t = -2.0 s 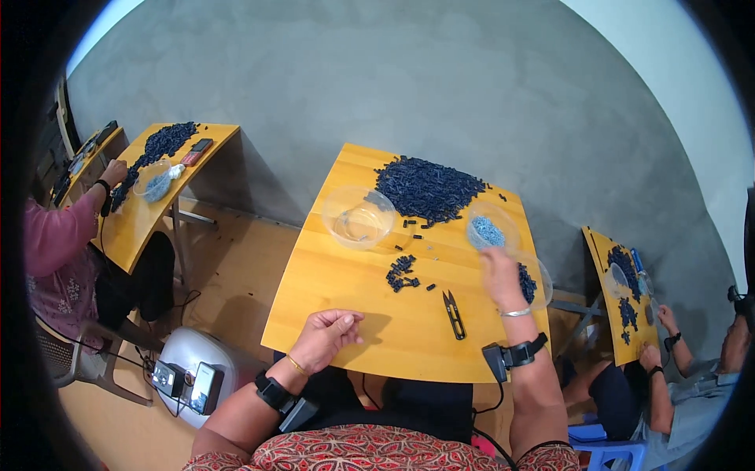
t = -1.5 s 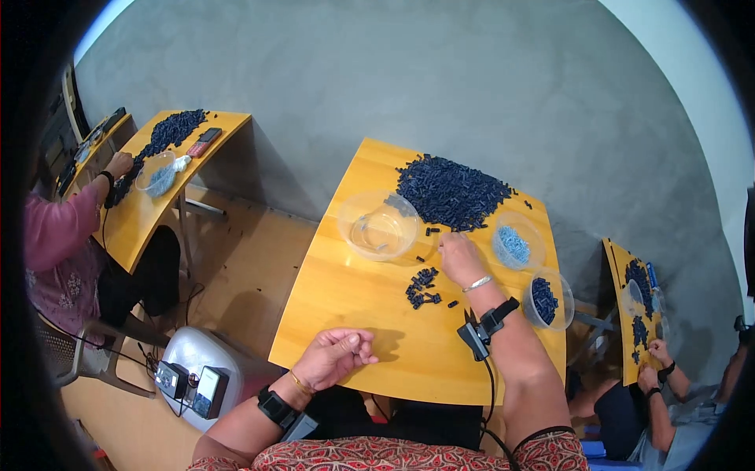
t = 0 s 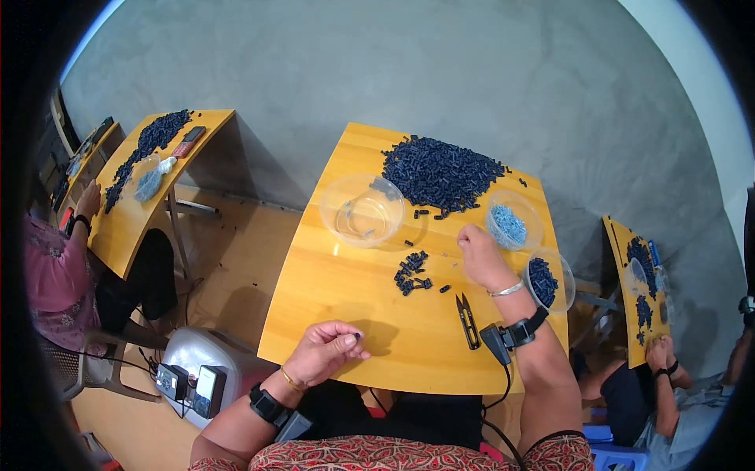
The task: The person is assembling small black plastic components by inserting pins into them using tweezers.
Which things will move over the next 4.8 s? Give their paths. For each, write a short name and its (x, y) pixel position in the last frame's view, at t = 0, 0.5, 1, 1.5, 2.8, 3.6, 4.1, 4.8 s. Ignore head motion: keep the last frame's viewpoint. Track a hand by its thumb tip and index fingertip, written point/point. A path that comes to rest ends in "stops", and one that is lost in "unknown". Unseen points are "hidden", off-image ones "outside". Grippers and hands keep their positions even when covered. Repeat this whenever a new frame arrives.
small light blue pin: hidden hidden hidden hidden hidden (379, 334) (374, 331) (364, 343)
right hand: (462, 246)/(461, 246) (467, 283)/(465, 276) (457, 295)/(462, 290) (438, 306)/(439, 306) (391, 328)/(386, 325) (385, 334)/(384, 327) (379, 334)/(379, 328) (373, 339)/(368, 342)

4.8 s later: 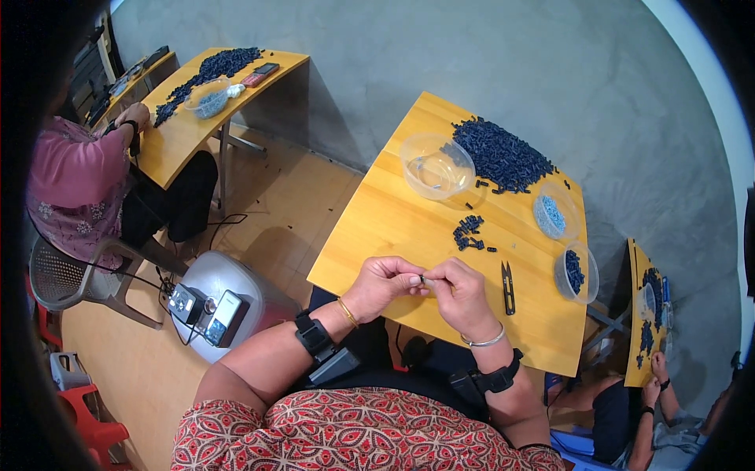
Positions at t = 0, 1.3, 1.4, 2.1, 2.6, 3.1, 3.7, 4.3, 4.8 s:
black plastic housing: (421, 279) (415, 274) (415, 271) (413, 265) (418, 269) (421, 273) (424, 275) stops
left hand: (414, 279)/(422, 276) (407, 277)/(413, 275) (407, 274)/(412, 271) (405, 267)/(413, 263) (410, 271)/(419, 266) (413, 274)/(421, 271) (412, 276)/(420, 274) (414, 279)/(422, 275) (415, 282)/(421, 281)
right hand: (433, 279)/(429, 281) (464, 260)/(461, 258) (481, 245)/(480, 243) (452, 259)/(454, 257) (439, 273)/(433, 271) (442, 270)/(439, 274) (433, 275)/(435, 280) stops

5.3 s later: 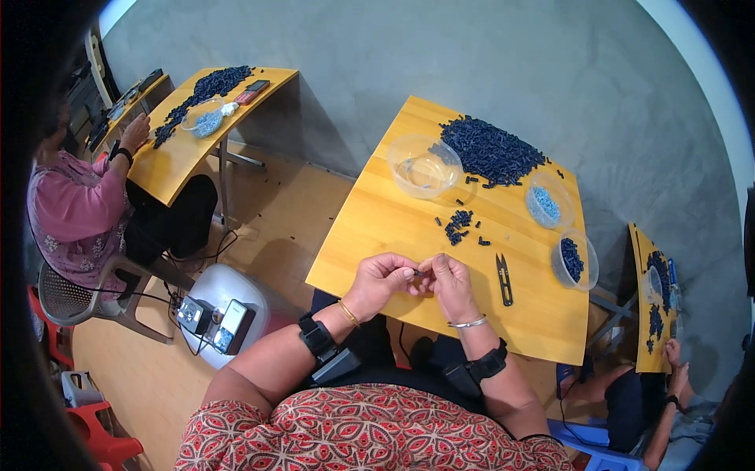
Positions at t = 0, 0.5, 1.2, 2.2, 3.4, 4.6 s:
black plastic housing: (415, 272) (418, 274) (419, 285) hidden (424, 280) (427, 283)
left hand: (408, 274)/(413, 270) (413, 275)/(416, 271) (411, 290)/(411, 285) (402, 292)/(402, 293) (416, 285)/(420, 276) (423, 290)/(425, 289)
right hand: (429, 262)/(423, 268) (421, 283)/(422, 279) (425, 294)/(427, 294) (409, 270)/(412, 275) (439, 285)/(439, 279) (438, 287)/(440, 279)

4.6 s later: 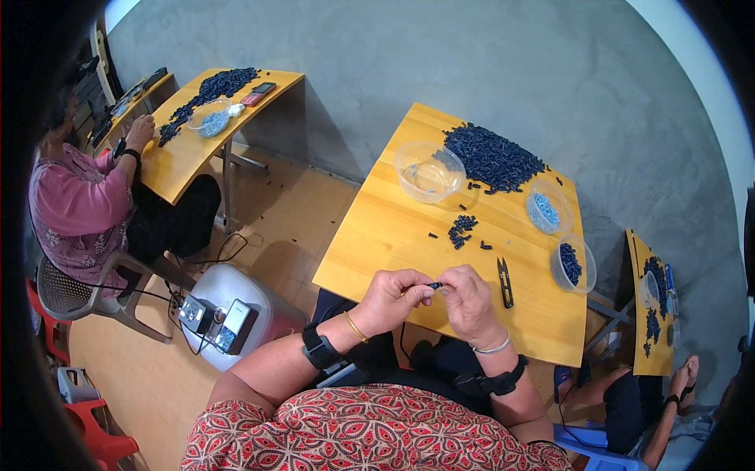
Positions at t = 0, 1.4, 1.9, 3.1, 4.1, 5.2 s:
black thread snips: (505, 283) (507, 280) (471, 290) (448, 296) (434, 283) (488, 266)
black plastic housing: (433, 285) (421, 268) (421, 269) (425, 279) (421, 269) (416, 273)
left hand: (429, 292)/(431, 290) (417, 278)/(419, 279) (419, 280)/(419, 280) (422, 287)/(421, 283) (419, 277)/(416, 277) (411, 278)/(417, 276)
right hand: (444, 288)/(446, 281) (506, 288)/(513, 282) (463, 295)/(458, 284) (449, 305)/(440, 284) (435, 294)/(432, 266) (486, 272)/(490, 254)

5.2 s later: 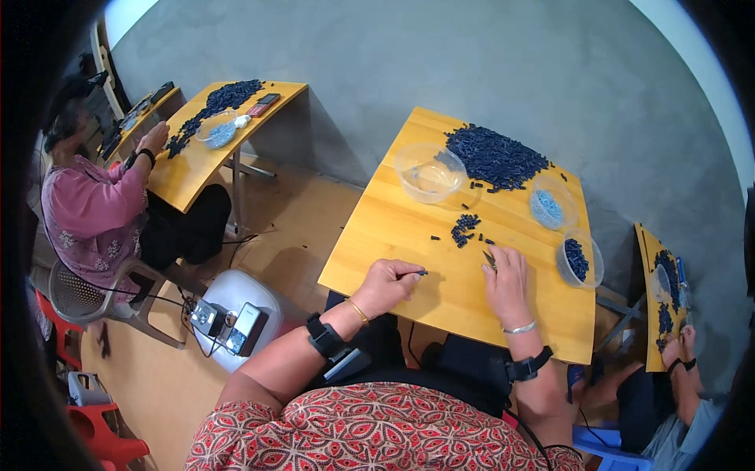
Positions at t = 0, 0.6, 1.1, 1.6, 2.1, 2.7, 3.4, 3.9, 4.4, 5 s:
black plastic housing: hidden hidden hidden hidden hidden hidden hidden (456, 251) (444, 282) (425, 268)
left hand: (416, 277)/(422, 275) (422, 289)/(424, 283) (424, 295)/(426, 290) (424, 296)/(426, 291) (431, 296)/(430, 300) (410, 268)/(414, 272) (392, 265)/(401, 265) (401, 267)/(407, 261) (436, 277)/(444, 282) (418, 269)/(426, 269)
right hand: (490, 270)/(494, 252) (434, 294)/(435, 292) (436, 284)/(442, 290) (437, 289)/(440, 290) (440, 300)/(439, 290) (531, 226)/(531, 217) (485, 196)/(483, 192) (458, 258)/(461, 254) (451, 282)/(453, 276) (478, 232)/(479, 232)

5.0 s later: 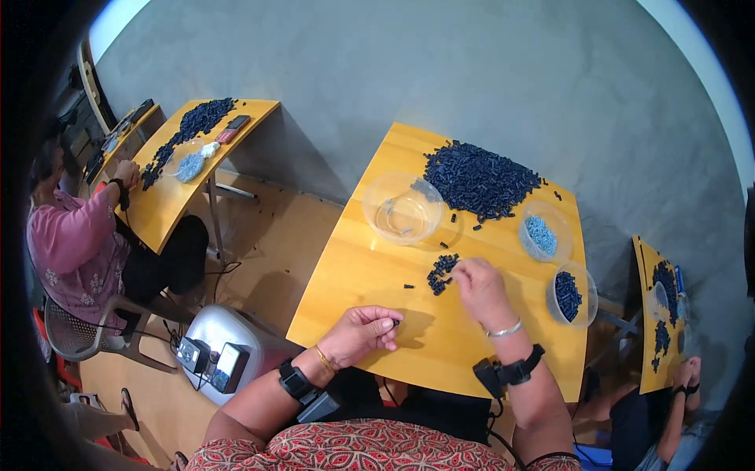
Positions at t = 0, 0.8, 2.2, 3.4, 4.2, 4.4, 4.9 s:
black plastic housing: (395, 321) (385, 296) (390, 296) (392, 299) (394, 298) (395, 299) (400, 308)
left hand: (387, 324)/(397, 322) (379, 300)/(387, 298) (383, 298)/(391, 298) (385, 301)/(391, 299) (388, 301)/(395, 298) (389, 304)/(395, 300) (393, 310)/(402, 308)
right hand: (458, 275)/(459, 274) (449, 237)/(449, 237) (419, 287)/(419, 280) (485, 248)/(487, 247) (500, 287)/(502, 284) (504, 293)/(504, 289) (440, 310)/(439, 303)

